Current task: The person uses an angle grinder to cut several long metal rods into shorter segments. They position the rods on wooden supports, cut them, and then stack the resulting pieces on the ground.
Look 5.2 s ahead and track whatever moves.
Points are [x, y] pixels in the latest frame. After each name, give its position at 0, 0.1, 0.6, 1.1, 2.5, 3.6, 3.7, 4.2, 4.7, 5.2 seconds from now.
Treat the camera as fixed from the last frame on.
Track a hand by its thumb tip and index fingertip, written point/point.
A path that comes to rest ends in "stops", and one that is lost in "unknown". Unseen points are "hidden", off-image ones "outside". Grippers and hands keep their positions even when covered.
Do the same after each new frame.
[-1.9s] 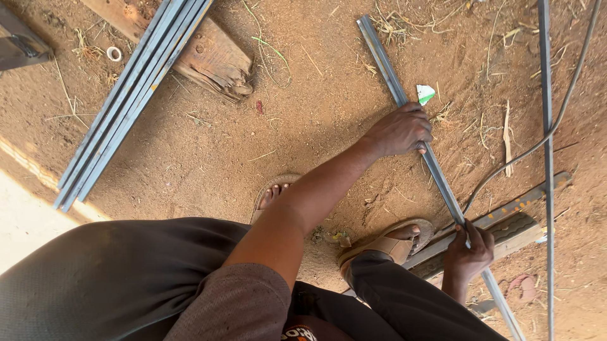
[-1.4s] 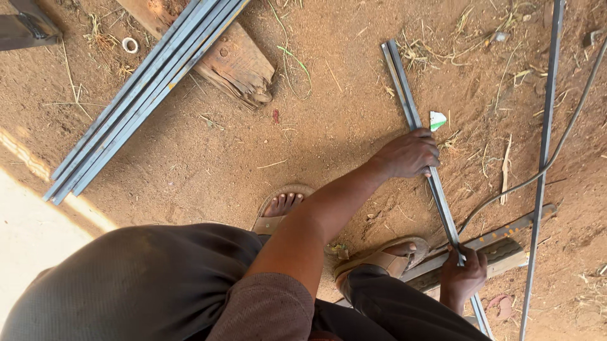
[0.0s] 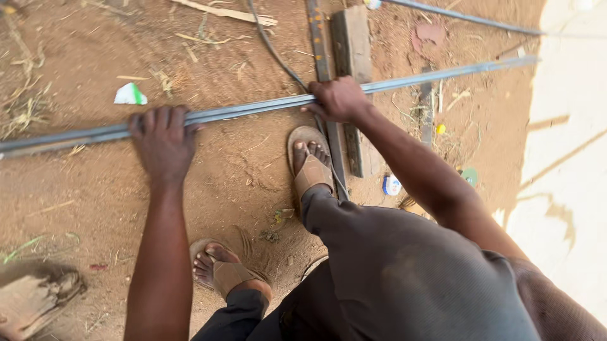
pair of long gray metal rods: [256, 108] [250, 112] [248, 125] [222, 137] [253, 147] [262, 135] [262, 135] [262, 135] [262, 135] [264, 146]
yellow angle grinder with green disc: [438, 191] [438, 191] [438, 191] [438, 191] [438, 191] [476, 195] [475, 201] [448, 167] [435, 148] [424, 139]
left hand: [198, 123]/[184, 115] [189, 133]/[175, 128] [62, 189]/[49, 187] [63, 190]/[51, 183] [255, 160]/[241, 121] [477, 211]/[480, 175] [473, 211]/[463, 187] [417, 204]/[417, 182] [405, 139]/[402, 127] [354, 116]/[327, 110]
right hand: [303, 108]/[315, 96] [299, 111]/[314, 101] [218, 148]/[236, 135] [204, 149]/[212, 136] [339, 145]/[345, 129] [516, 174]/[507, 175] [533, 191]/[505, 170] [480, 154]/[465, 143] [453, 142]/[441, 131] [436, 135]/[425, 126]

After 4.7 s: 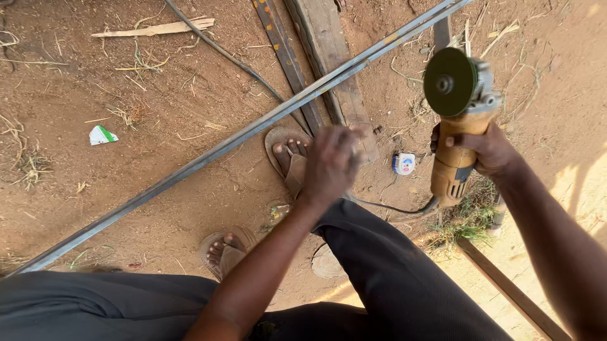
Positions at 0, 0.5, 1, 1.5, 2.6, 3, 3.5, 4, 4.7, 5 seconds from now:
pair of long gray metal rods: [228, 146] [243, 148] [242, 148] [243, 150] [240, 148] [241, 149] stops
yellow angle grinder with green disc: [460, 128] [445, 113] [439, 111] [435, 111] [433, 103] [434, 108] [433, 105] [434, 104] [434, 100] [435, 99]
left hand: [366, 151]/[361, 134] [307, 120]/[278, 115] [309, 120]/[278, 117] [309, 121]/[279, 117] [308, 120]/[281, 119] [307, 119]/[280, 121] [306, 118]/[280, 120] [308, 120]/[281, 123] stops
right hand: [449, 144]/[440, 122] [435, 126]/[426, 108] [430, 127]/[420, 109] [425, 122]/[415, 103] [425, 114]/[417, 94] [423, 121]/[417, 102] [422, 119]/[416, 100] [424, 119]/[418, 99] [423, 113]/[417, 97] [424, 113]/[425, 96]

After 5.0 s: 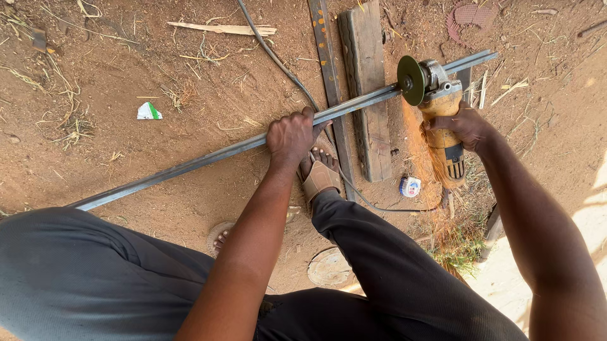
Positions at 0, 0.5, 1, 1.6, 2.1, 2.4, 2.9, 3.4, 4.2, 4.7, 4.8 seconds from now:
yellow angle grinder with green disc: [442, 117] [442, 118] [444, 119] [448, 121] [448, 124] stops

